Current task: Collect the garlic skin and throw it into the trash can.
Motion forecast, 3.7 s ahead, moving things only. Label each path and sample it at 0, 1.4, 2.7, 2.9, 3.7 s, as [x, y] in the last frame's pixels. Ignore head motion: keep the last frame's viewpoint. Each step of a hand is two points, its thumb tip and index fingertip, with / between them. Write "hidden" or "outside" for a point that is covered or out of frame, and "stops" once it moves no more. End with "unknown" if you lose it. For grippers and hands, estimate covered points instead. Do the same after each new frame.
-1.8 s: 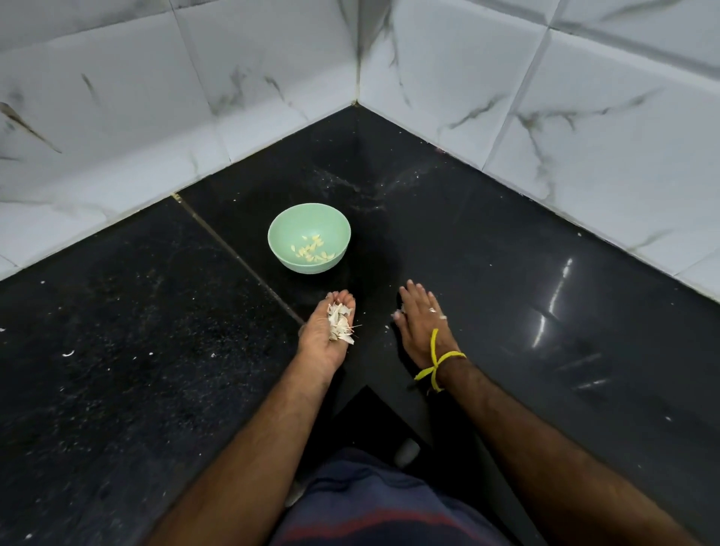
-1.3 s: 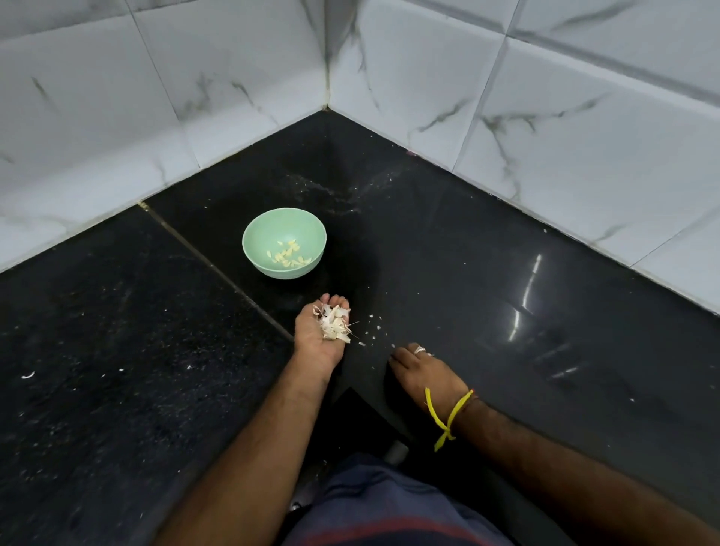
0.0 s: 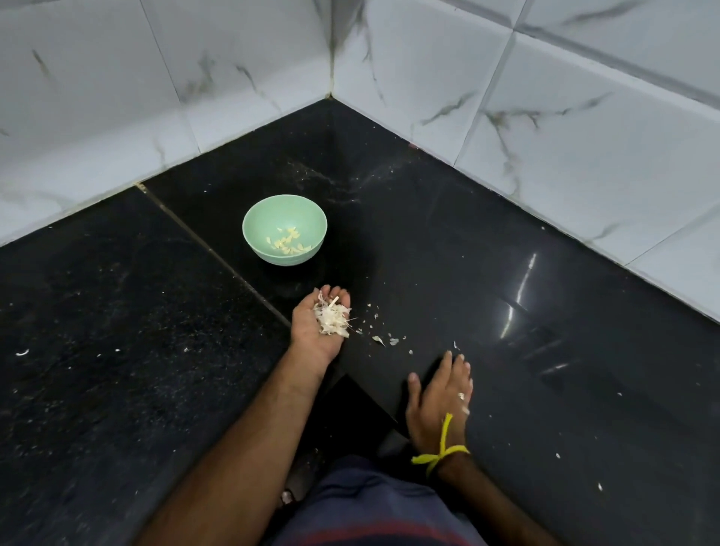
bunch of white garlic skins: [332, 316] [308, 320] [319, 322] [328, 322] [326, 325]
left hand: [327, 289]/[334, 289] [298, 285]/[304, 282] [305, 290]/[312, 289] [315, 291]/[322, 290] [306, 300]/[312, 300]
right hand: [416, 375]/[444, 361] [370, 349]/[391, 313] [390, 359]/[370, 338] [383, 360]/[381, 353] [325, 322]/[323, 314]

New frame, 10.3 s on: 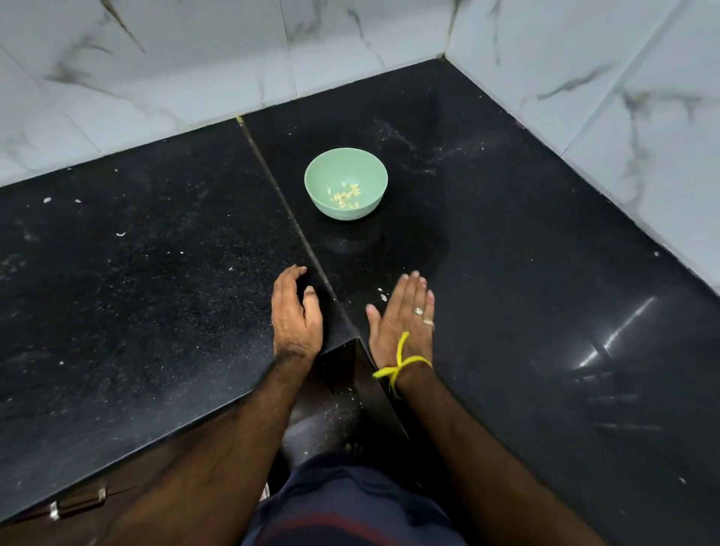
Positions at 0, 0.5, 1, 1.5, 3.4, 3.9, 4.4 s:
left hand: [308, 289]/[304, 272] [306, 288]/[304, 272] [306, 288]/[303, 271] [310, 311]/[310, 293] unknown
right hand: [375, 306]/[409, 284] [377, 269]/[392, 244] [396, 316]/[403, 294] [396, 346]/[382, 323] unknown

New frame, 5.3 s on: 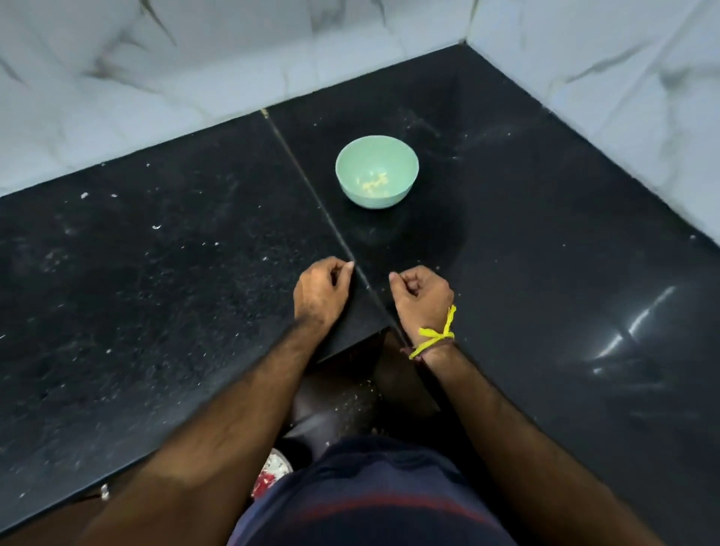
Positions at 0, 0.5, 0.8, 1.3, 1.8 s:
light green bowl of peeled garlic: [377, 171] [377, 171] [378, 170] [407, 192] [431, 218]
left hand: [349, 263]/[348, 272] [346, 257]/[338, 262] [352, 262]/[340, 262] [358, 257]/[353, 244] [370, 238]/[368, 220]
right hand: [394, 276]/[398, 285] [411, 228]/[413, 238] [404, 172]/[410, 197] [435, 203]/[430, 217] [470, 227]/[462, 245]

